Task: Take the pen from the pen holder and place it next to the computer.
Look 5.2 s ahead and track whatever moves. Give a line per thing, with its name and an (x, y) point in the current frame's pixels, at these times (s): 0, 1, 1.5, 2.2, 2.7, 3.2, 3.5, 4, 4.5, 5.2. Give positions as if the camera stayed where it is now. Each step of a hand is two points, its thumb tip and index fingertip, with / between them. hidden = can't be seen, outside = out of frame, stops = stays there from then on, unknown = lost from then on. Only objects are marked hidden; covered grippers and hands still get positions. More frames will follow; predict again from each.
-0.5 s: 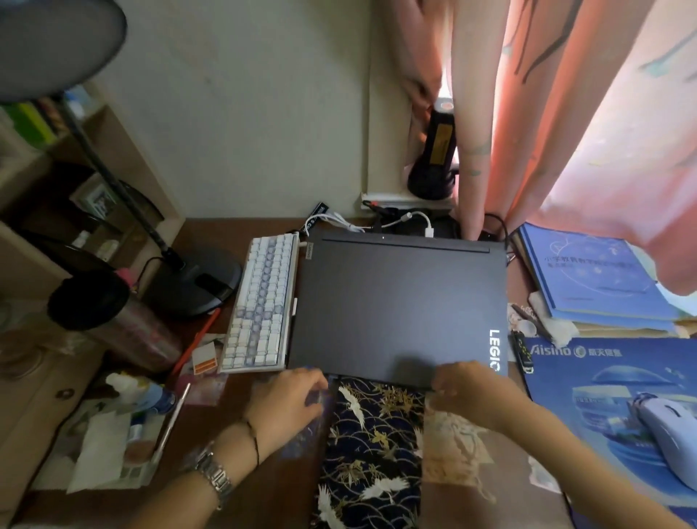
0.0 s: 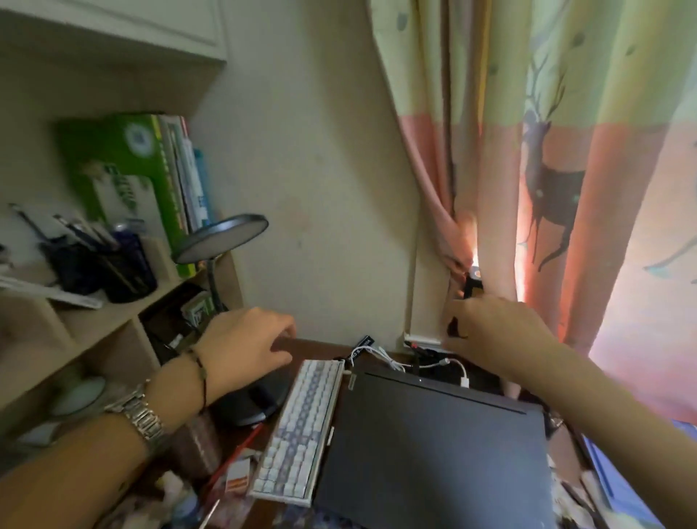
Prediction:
blue patterned pencil: hidden hidden (49, 233) (83, 241) (38, 199) (17, 217) (27, 233) (51, 229) (94, 262) (283, 345)
red pen with translucent cap: hidden hidden hidden hidden (116, 231) (111, 240) (106, 233) (63, 205) (105, 263) (290, 343)
left hand: (298, 351)/(299, 329) (4, 276)/(19, 262) (31, 228)/(28, 215) (74, 221)/(72, 220) (1, 149)/outside outside outside (21, 175)/(14, 165) (65, 200)/(58, 190) (221, 335)/(218, 321)
right hand: (437, 336)/(441, 319) (83, 234)/(91, 225) (92, 241)/(94, 235) (111, 240)/(117, 229) (109, 236)/(117, 221) (108, 240)/(117, 238) (100, 229)/(109, 232) (44, 182)/(41, 184) (86, 241)/(86, 239) (265, 320)/(269, 323)

